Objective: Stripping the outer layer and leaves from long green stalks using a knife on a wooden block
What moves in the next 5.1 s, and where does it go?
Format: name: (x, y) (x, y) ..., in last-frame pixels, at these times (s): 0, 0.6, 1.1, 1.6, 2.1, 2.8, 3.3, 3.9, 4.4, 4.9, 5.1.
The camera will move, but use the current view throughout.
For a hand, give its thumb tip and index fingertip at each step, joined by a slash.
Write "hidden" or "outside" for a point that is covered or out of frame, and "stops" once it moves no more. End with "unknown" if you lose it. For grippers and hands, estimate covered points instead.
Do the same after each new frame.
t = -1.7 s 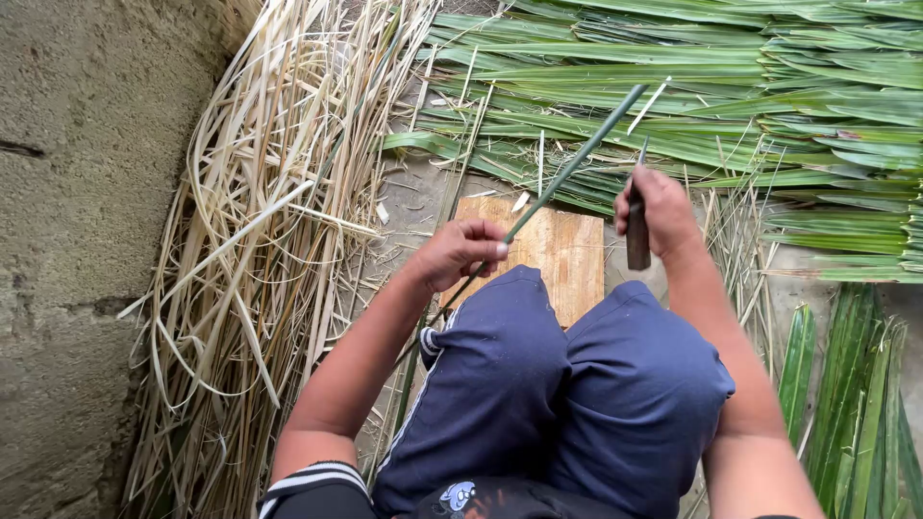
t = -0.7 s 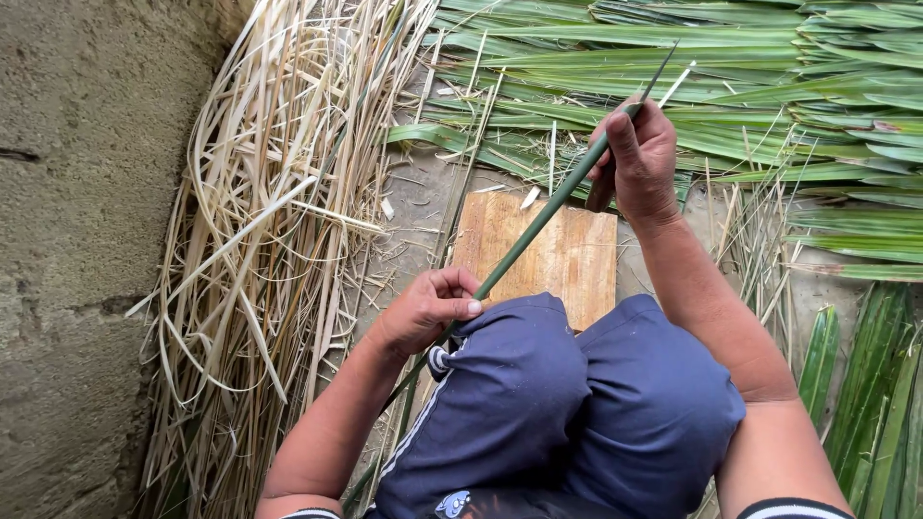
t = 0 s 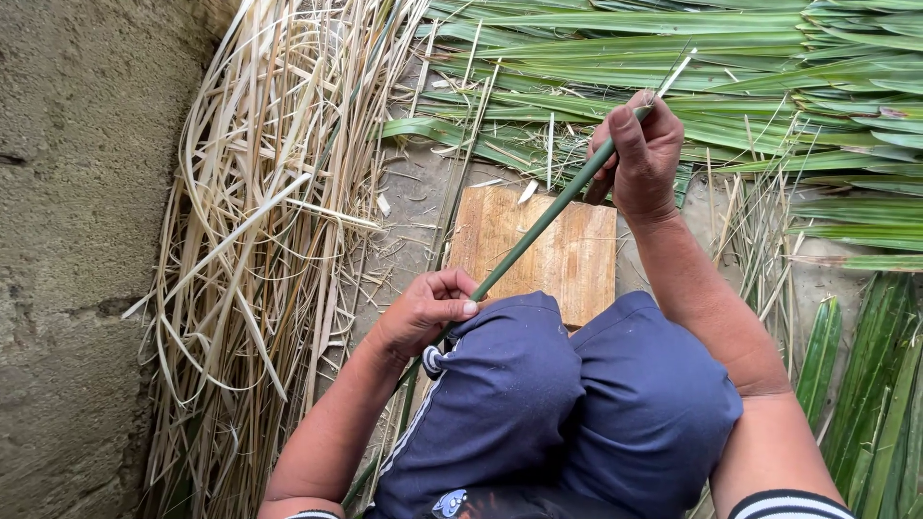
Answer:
knife with a wooden handle: (627, 137) (649, 127) (654, 125) (654, 123) (618, 142) (623, 121) (621, 131) (598, 152) (568, 170) (603, 117) (609, 111)
long green stalk: (493, 280) (494, 284) (492, 286) (491, 283) (483, 283) (498, 272) (518, 259) (531, 236) (533, 216) (529, 214) (537, 205)
left hand: (475, 311)/(474, 297) (479, 313)/(478, 300) (476, 313)/(475, 300) (474, 312)/(474, 302) (476, 305)/(477, 292) (502, 293)/(495, 273) (523, 275)/(518, 258) (536, 254)/(529, 238) (540, 232)/(532, 217) (491, 262)/(505, 285) (497, 258)/(507, 285)
right hand: (618, 109)/(623, 134) (630, 112)/(636, 131) (630, 115)/(638, 139) (627, 117)/(628, 142) (636, 107)/(598, 154) (628, 118)/(591, 161) (628, 132)/(585, 154) (575, 173)/(565, 170) (541, 207)/(540, 181) (605, 113)/(574, 143) (602, 120)/(581, 147)

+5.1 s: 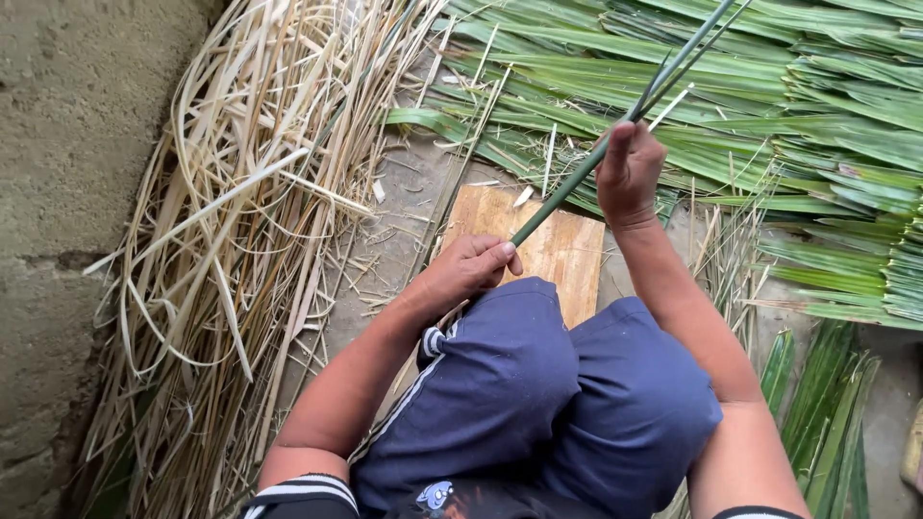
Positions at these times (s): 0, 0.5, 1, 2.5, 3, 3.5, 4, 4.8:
knife with a wooden handle: (632, 118) (579, 156) (574, 164) (617, 130) (605, 157) (589, 182) (628, 145) (639, 140)
long green stalk: (554, 199) (550, 192) (542, 196) (565, 182) (570, 187) (580, 184) (596, 170) (612, 156)
left hand: (512, 245)/(518, 273) (540, 208)/(546, 233) (512, 224)/(516, 254) (497, 240)/(500, 272) (537, 217)/(543, 245) (539, 220)/(540, 249) (512, 237)/(508, 273) (478, 264)/(473, 294)
right hand: (627, 125)/(598, 150) (556, 171)/(572, 180) (534, 174)/(569, 178) (602, 131)/(604, 159) (572, 154)/(590, 178) (549, 195)/(568, 197) (593, 142)/(612, 160) (607, 128)/(617, 159)

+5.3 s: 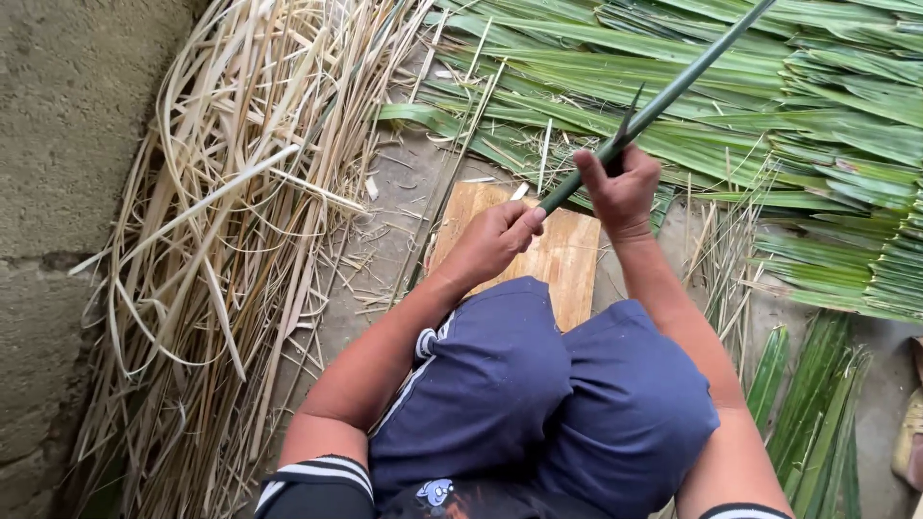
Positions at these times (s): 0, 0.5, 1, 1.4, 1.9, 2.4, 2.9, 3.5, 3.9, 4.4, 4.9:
knife with a wooden handle: (617, 150) (661, 103) (584, 166) (612, 140) (582, 151) (568, 154) (567, 185) (576, 240) (581, 272) (578, 270) (582, 260)
long green stalk: (620, 141) (642, 117) (638, 109) (655, 90) (621, 81) (612, 79) (604, 89) (609, 114) (609, 103) stops
thin pale split strip: hidden hidden hidden hidden hidden hidden (663, 100) (661, 126) (634, 135) (616, 123) (609, 118)
left hand: (543, 210)/(537, 236) (472, 271)/(461, 292) (510, 240)/(497, 269) (569, 197)/(560, 198) (540, 202)/(548, 230) (543, 196)/(550, 216) (528, 219)/(532, 230) (562, 276)/(554, 252) (542, 255)/(544, 256) (521, 282)/(517, 284) (521, 222)/(518, 211)
right hand: (573, 148)/(595, 167) (632, 95)/(641, 130) (548, 171)/(573, 186) (576, 137)/(595, 160) (569, 148)/(567, 176) (556, 156)/(560, 186) (568, 176)/(561, 222) (563, 220)/(562, 263) (577, 226)/(566, 240) (553, 242)/(559, 247) (578, 249)/(571, 249)

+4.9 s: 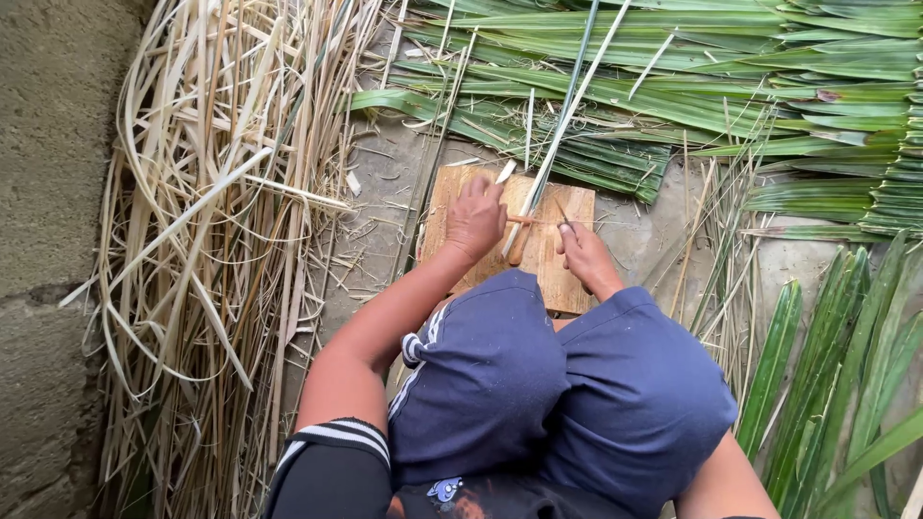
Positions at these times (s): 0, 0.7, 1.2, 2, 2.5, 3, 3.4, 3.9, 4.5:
knife with a wooden handle: (571, 239) (569, 251) (566, 240) (562, 229) (593, 145) (600, 138) (536, 193) (559, 193) (590, 163)
thin pale split strip: (583, 87) (585, 87) (594, 93) (583, 91) (565, 111) (530, 147) (527, 135) (554, 136) (537, 152)
curly pale shavings: hidden hidden hidden hidden hidden (591, 108) (522, 170) (557, 182) (562, 129)
thin orange-brown sliver: (525, 221) (485, 165) stops
left hand: (502, 207)/(498, 196) (519, 247)/(518, 240) (532, 236)/(534, 245) (507, 247)/(503, 259) (418, 298)/(418, 310) (349, 384)/(347, 398) (457, 256)/(447, 245) (470, 248)/(477, 261) (381, 348)/(375, 365)
right hand: (565, 228)/(558, 229) (566, 225)/(554, 229) (551, 214)/(546, 205) (538, 197)/(535, 189) (584, 111)/(584, 105) (589, 101)/(587, 96) (520, 160)/(518, 154) (544, 161)/(543, 156) (583, 121)/(584, 115)

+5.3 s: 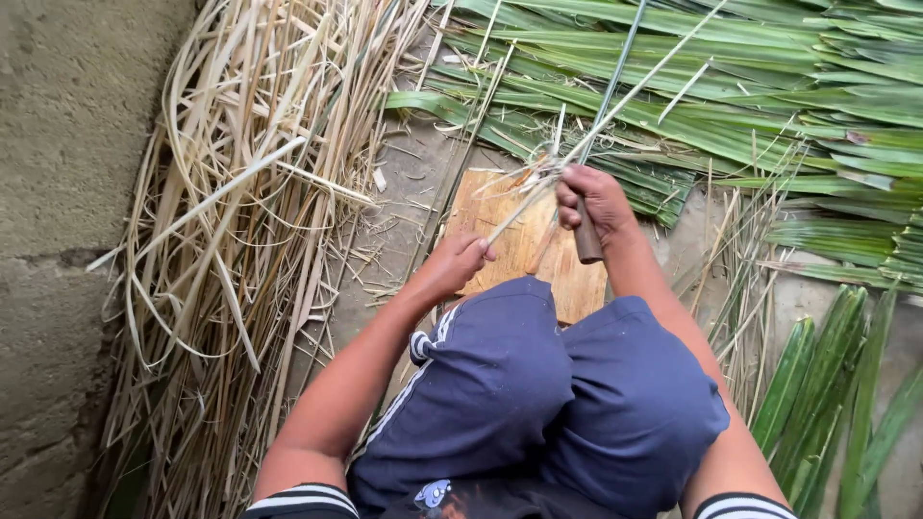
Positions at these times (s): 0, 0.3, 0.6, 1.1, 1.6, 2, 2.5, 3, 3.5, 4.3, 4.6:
knife with a wooden handle: (580, 213) (585, 182) (655, 159) (688, 135) (760, 115) (683, 197) (583, 257) (586, 264) (591, 260) (596, 288) (583, 302)
long green stalk: (616, 78) (616, 78) (616, 78) (616, 78) (616, 78) (616, 78) (616, 78) (616, 78) (616, 78) (616, 78) (608, 98)
thin pale split strip: (574, 153) (553, 174) (526, 223) (500, 247) (421, 235) (434, 194) stops
curly pale shavings: (542, 170) (567, 157) (649, 110) (683, 83) (773, 57) (675, 139) (573, 203) (538, 204) (317, 145) hidden hidden
left hand: (483, 244)/(495, 258) (427, 295)/(433, 314) (359, 368)/(359, 385) (325, 415)/(320, 426) (343, 388)/(353, 396) (381, 344)/(371, 316) (547, 238)/(526, 165) (535, 225)/(525, 224) (329, 146)/(327, 158) (545, 267)/(523, 258) (540, 269)/(526, 262)
right hand: (562, 173)/(561, 171) (580, 156)/(569, 153) (656, 120)/(638, 112) (685, 94)/(663, 83) (760, 67)/(748, 47) (656, 136)/(640, 135) (549, 227)/(529, 211) (541, 255)/(540, 253) (571, 270)/(587, 278) (586, 273)/(590, 272) (581, 291)/(581, 295)

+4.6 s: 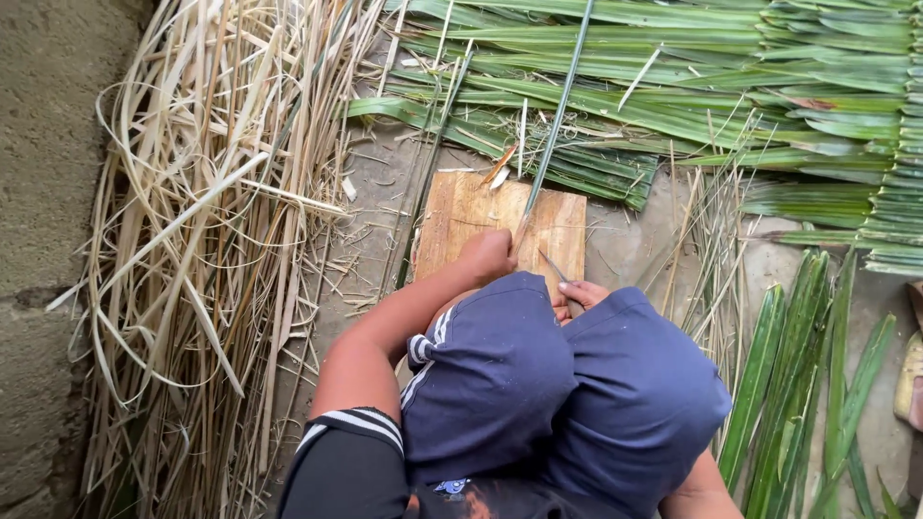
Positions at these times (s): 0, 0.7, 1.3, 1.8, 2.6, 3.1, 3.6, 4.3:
knife with a wooden handle: (565, 288) (571, 231) (576, 240) (603, 244) (589, 153) (584, 157) (599, 146) (597, 152)
long green stalk: (568, 84) (583, 92) (582, 69) (607, 71) (580, 90) (571, 81) (602, 86) (601, 82)
short brown stalk stub: hidden (549, 251) (399, 173) stops
left hand: (519, 260)/(505, 255) (547, 262)/(548, 259) (475, 166)/(477, 163) (591, 120)/(601, 113) (571, 102)/(577, 122) (571, 83)/(587, 100) (590, 82)/(597, 111) (592, 73)/(598, 108)
right hand: (562, 277)/(562, 281) (554, 230)/(568, 219) (561, 236)/(564, 218) (596, 250)/(572, 213) (593, 154)/(582, 162) (585, 156)/(582, 174) (604, 133)/(606, 166) (593, 155)/(590, 184)

